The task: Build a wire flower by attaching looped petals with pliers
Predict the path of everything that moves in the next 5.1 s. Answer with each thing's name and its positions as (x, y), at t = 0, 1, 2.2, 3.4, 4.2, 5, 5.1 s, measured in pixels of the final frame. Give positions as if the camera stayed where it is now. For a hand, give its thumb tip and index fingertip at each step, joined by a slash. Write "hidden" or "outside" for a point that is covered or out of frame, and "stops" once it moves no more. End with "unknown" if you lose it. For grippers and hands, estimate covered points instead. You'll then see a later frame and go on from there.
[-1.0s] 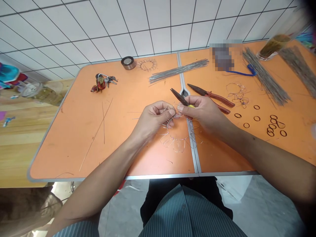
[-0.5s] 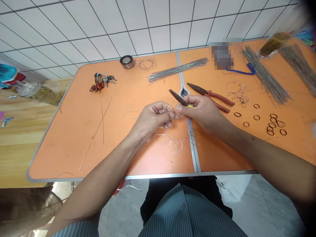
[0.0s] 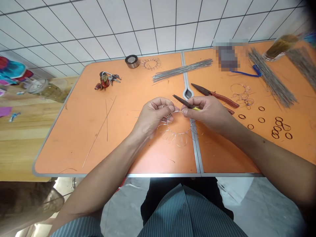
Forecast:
yellow-handled pliers: (191, 107) (195, 106) (193, 110) (194, 113) (191, 111) stops
wire flower with looped petals: (179, 128) (174, 123) (173, 123) (173, 126) (174, 123) (176, 123) (176, 124)
left hand: (181, 108)/(173, 107) (177, 97)/(171, 103) (176, 98)/(172, 106) (181, 103)/(174, 109) (176, 99)/(171, 105) (179, 102)/(171, 107) (180, 103)/(171, 107)
right hand: (181, 110)/(184, 114) (185, 110)/(192, 113) (185, 112)/(192, 117) (184, 113)/(203, 120) (182, 115)/(186, 118) stops

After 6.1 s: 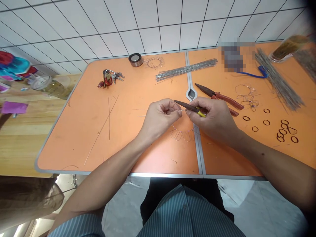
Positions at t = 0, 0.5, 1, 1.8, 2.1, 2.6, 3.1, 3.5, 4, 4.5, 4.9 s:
left hand: (184, 113)/(180, 115) (181, 115)/(180, 117) (184, 114)/(183, 115) (183, 113)/(182, 114) (182, 113)/(181, 115) (186, 103)/(179, 114) (186, 105)/(179, 112) (187, 104)/(177, 109) (190, 107)/(180, 114) (187, 116)/(183, 119) (186, 116)/(182, 118)

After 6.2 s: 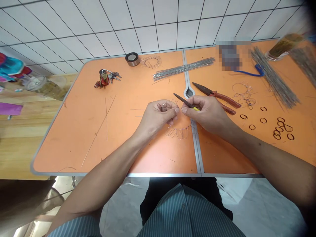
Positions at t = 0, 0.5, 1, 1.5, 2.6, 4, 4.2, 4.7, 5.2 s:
left hand: (184, 110)/(178, 112) (179, 112)/(176, 113) (182, 99)/(177, 108) (180, 99)/(175, 107) (182, 107)/(176, 110) (179, 107)/(175, 111) (179, 109)/(176, 113) (181, 110)/(178, 114) (185, 109)/(177, 112)

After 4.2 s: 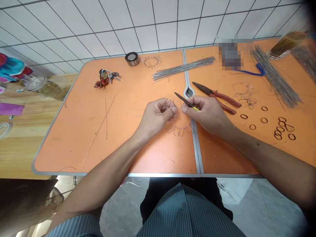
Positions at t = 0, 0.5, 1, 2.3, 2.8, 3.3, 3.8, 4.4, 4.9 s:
wire flower with looped petals: (179, 118) (179, 118) (179, 118) (179, 127) (177, 131) (177, 130) (179, 128) (179, 118) (177, 117)
left hand: (179, 109)/(176, 112) (181, 110)/(178, 114) (185, 109)/(177, 112) (181, 118)/(178, 121) (179, 122)/(171, 124) (180, 121)/(175, 124) (182, 119)/(178, 120) (182, 108)/(175, 111) (178, 103)/(173, 108)
right hand: (182, 109)/(185, 113) (180, 109)/(182, 112) (180, 110)/(180, 113) (178, 106)/(180, 109) (176, 111)/(187, 118) (178, 112)/(187, 113) (176, 107)/(185, 111) (182, 111)/(185, 112) (181, 109)/(185, 111)

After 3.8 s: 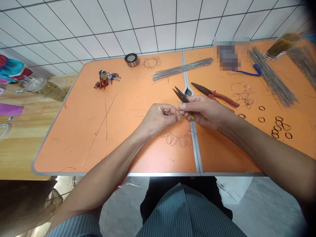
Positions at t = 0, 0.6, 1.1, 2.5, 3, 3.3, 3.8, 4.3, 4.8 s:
yellow-handled pliers: (187, 101) (192, 104) (191, 103) (191, 114) (190, 113) (193, 109) (221, 127) (219, 132) (219, 132)
wire flower with looped petals: (178, 128) (179, 118) (176, 117) (180, 132) stops
left hand: (181, 119)/(177, 120) (181, 108)/(174, 111) (177, 103)/(172, 108) (142, 108)/(143, 111) (140, 107)/(142, 111) (135, 107)/(140, 107) stops
right hand: (175, 107)/(184, 111) (181, 111)/(184, 111) (180, 109)/(184, 111) (183, 122)/(188, 121) (184, 118)/(186, 120) (187, 114)/(188, 115) (214, 130)/(217, 130) (208, 119)/(204, 114) (148, 105)/(139, 104)

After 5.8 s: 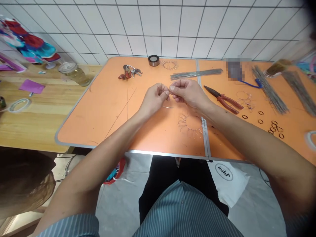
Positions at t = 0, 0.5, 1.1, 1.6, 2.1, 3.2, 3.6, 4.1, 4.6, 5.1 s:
red-handled long-nose pliers: (220, 97) (221, 98) (222, 99) (225, 90) (212, 98) (214, 98) (214, 99) (213, 100) (213, 102) (212, 102)
short thin wire piece: (169, 90) (197, 95) (189, 91) (188, 88) stops
left hand: (168, 93)/(167, 96) (200, 91)/(195, 93) (188, 94)/(189, 93) (191, 86)/(188, 89) (189, 88)/(188, 86) (190, 84)/(186, 86) (191, 84)/(188, 88) (190, 85)/(187, 90) (191, 85)/(185, 90) (191, 83)/(183, 88)
right hand: (168, 89)/(172, 91) (204, 87)/(208, 87) (223, 101)/(224, 100) (222, 95)/(221, 97) (215, 99)/(207, 101) (215, 99)/(211, 98) (216, 99)/(211, 96) (216, 101)/(210, 99) (213, 103)/(216, 114) (208, 110)/(210, 118)

